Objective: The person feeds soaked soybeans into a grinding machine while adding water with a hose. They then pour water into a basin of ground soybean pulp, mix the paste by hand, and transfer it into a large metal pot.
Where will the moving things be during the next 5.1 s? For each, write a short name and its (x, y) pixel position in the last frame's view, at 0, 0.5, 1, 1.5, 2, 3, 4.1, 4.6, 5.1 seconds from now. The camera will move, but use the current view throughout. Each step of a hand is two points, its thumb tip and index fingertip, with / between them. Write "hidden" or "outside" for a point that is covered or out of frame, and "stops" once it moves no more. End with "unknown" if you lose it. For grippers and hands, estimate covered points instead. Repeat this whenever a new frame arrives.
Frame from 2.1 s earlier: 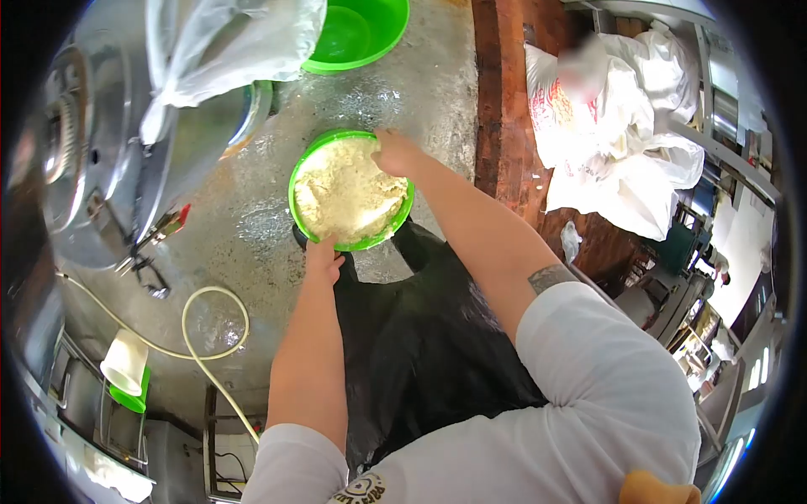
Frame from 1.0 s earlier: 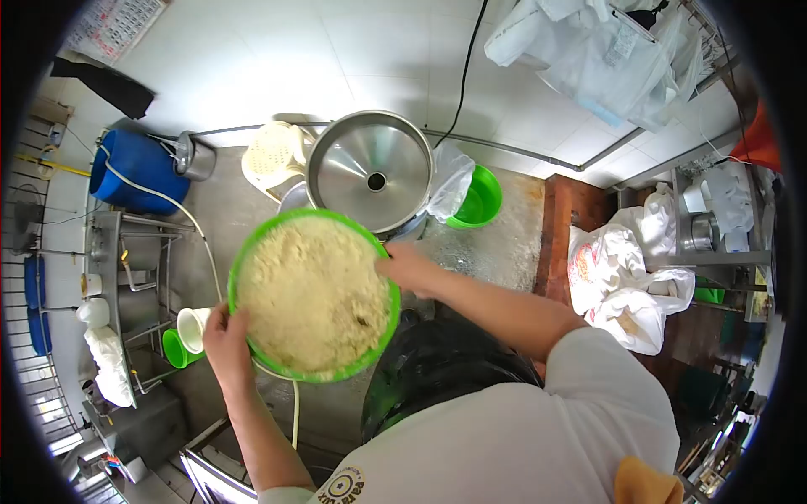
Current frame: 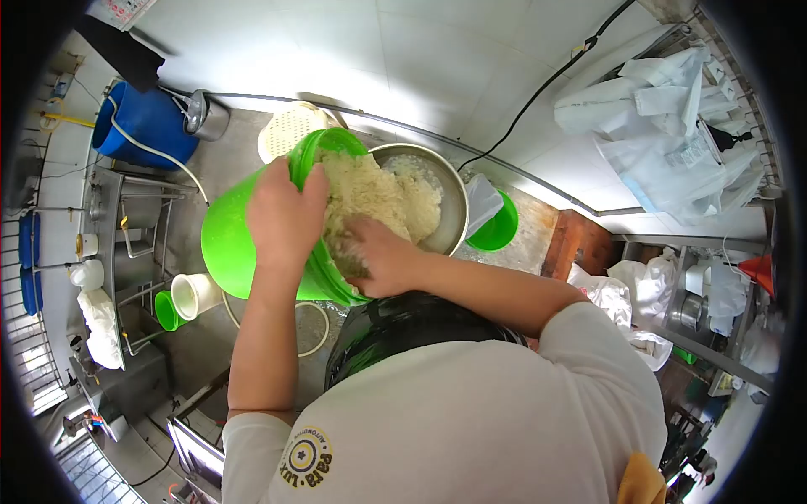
green plastic bucket of soybean pulp: (296, 227) (293, 225) (312, 221) (324, 218) (337, 215) (373, 221) (372, 230) (379, 236) (395, 230)
left hand: (319, 171)/(293, 174) (318, 181)/(289, 170) (321, 169)/(292, 167) (335, 163)/(304, 161) (320, 166)/(295, 165) (352, 163)/(325, 156) (358, 169)/(323, 153) (380, 174)/(348, 153) (391, 167)/(359, 149)
right hand: (353, 277)/(340, 241) (330, 216)/(322, 184) (374, 218)/(372, 197) (390, 235)/(375, 216) (404, 235)/(396, 210) (403, 241)/(397, 215) (390, 234)/(385, 215) (398, 243)/(395, 228) (410, 264)/(402, 220)

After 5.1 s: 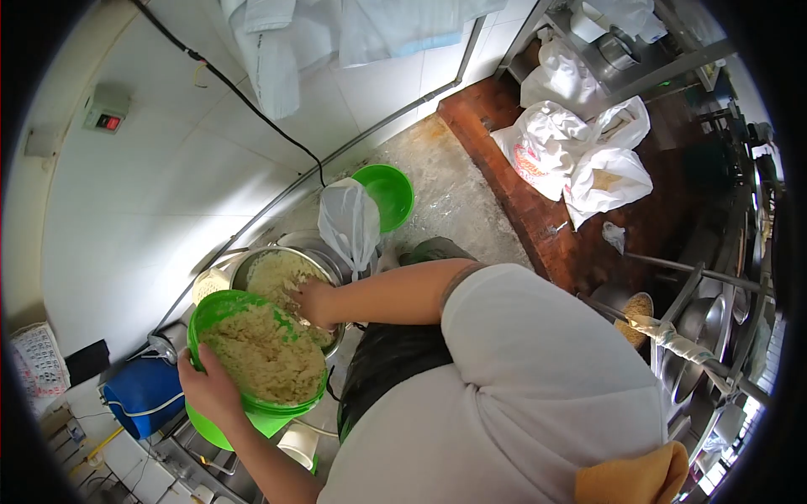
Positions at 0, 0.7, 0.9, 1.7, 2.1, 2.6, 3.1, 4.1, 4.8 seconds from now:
green plastic bucket of soybean pulp: (255, 362) (240, 360) (226, 379) (232, 389) (235, 379) (246, 371) (250, 367) (221, 387) (222, 409)
left hand: (200, 347)/(187, 350) (206, 353)/(184, 351) (205, 357)/(186, 355) (191, 391)/(180, 389) (194, 384)/(182, 383) (196, 377)/(183, 375) (196, 375)/(183, 374) (197, 371)/(182, 369) (185, 388)/(177, 387)
right hand: (331, 328)/(294, 308) (305, 317)/(295, 308) (276, 349)/(254, 333) (302, 327)/(266, 305) (306, 321)/(291, 311) (326, 331)/(286, 312) (307, 319)/(301, 313) (276, 337)/(269, 323) (239, 372)/(234, 353)

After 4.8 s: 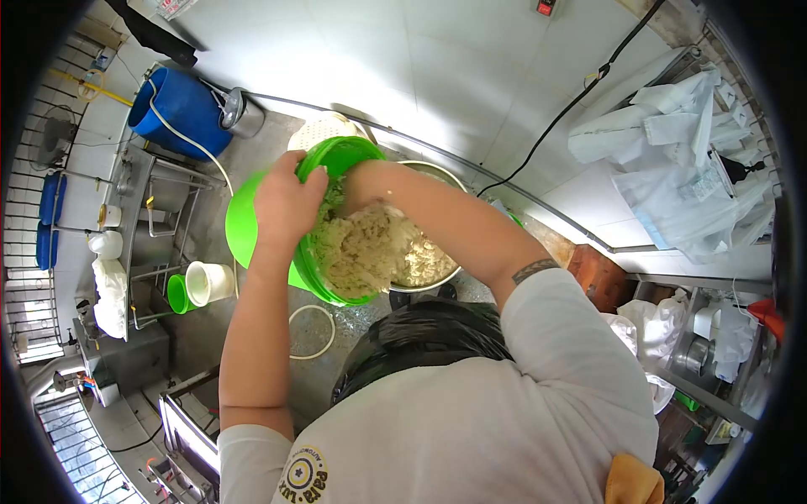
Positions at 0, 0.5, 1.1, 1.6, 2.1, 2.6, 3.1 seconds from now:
green plastic bucket of soybean pulp: (315, 223) (314, 225) (317, 231) (309, 257) (302, 314) (321, 320) (325, 313)
left hand: (321, 170)/(303, 156) (315, 176)/(295, 166) (272, 188)/(255, 183) (257, 259)/(242, 255) (277, 342)/(270, 340) (317, 331)/(309, 338) (324, 340)/(323, 343)
right hand: (347, 218)/(356, 201) (364, 250)/(361, 219) (406, 246)/(393, 200) (401, 246)/(394, 206) (406, 244)/(413, 222) (384, 245)/(381, 204) (455, 207)/(455, 196)

